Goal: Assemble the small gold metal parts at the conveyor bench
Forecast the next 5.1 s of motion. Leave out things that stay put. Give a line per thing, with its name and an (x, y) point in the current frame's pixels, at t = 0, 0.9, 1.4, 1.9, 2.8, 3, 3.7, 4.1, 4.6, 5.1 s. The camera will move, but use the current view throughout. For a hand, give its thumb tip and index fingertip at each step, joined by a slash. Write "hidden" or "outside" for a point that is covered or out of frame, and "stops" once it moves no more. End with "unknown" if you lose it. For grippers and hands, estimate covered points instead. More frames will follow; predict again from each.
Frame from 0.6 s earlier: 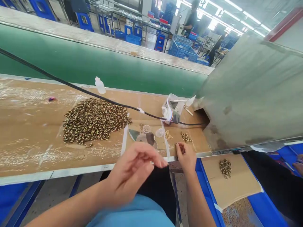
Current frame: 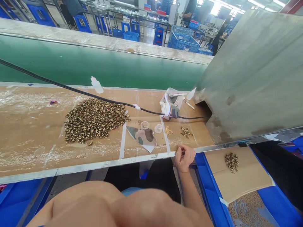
right hand: (180, 149)/(179, 146) (179, 148)/(178, 148) (176, 135)/(176, 137) (171, 133)/(172, 136) (148, 142)/(146, 140) (147, 145)/(143, 141) (147, 144)/(146, 143) stops

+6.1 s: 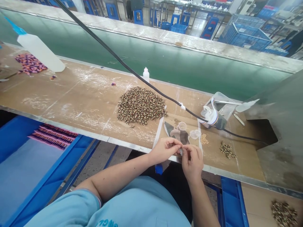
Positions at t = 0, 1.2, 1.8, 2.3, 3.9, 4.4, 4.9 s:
left hand: (185, 147)/(183, 147) (185, 146)/(183, 146) (184, 146)/(184, 146) (142, 135)/(146, 135) (154, 128)/(154, 129) stops
right hand: (184, 149)/(182, 147) (185, 147)/(183, 147) (186, 147)/(184, 147) (185, 147)/(186, 147) (192, 145)/(191, 146) stops

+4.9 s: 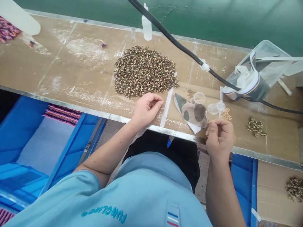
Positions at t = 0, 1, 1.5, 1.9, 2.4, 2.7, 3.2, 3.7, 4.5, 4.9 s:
left hand: (161, 103)/(161, 104) (161, 104)/(163, 105) (120, 104)/(124, 104) (130, 99)/(131, 98) (126, 99)/(131, 101) (125, 96)/(131, 96) (174, 118)/(178, 117) (179, 118)/(184, 119) (179, 118)/(181, 116) (181, 119)/(180, 117)

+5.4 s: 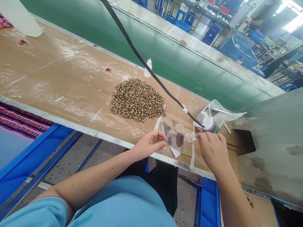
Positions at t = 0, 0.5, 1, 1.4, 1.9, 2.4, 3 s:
small gold metal part: (166, 142) (171, 146) (171, 146) (171, 146) (171, 148) (171, 146) (172, 151)
left hand: (169, 144)/(166, 141) (173, 145)/(170, 143) (174, 147)/(169, 144) (174, 147)/(169, 145) (173, 149)/(169, 146) (173, 147)/(168, 145) (171, 153)/(170, 151)
right hand: (200, 137)/(199, 139) (179, 147)/(178, 150) (175, 146)/(175, 149) (175, 147)/(174, 149) (175, 149)/(172, 150) (177, 153)/(173, 146) (174, 154)/(174, 153)

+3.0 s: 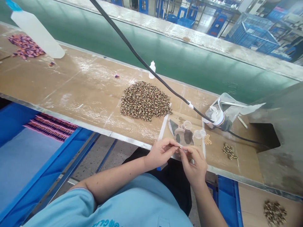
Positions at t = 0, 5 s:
left hand: (179, 149)/(178, 148) (112, 138)/(122, 124)
right hand: (183, 151)/(182, 149) (188, 162)/(190, 162)

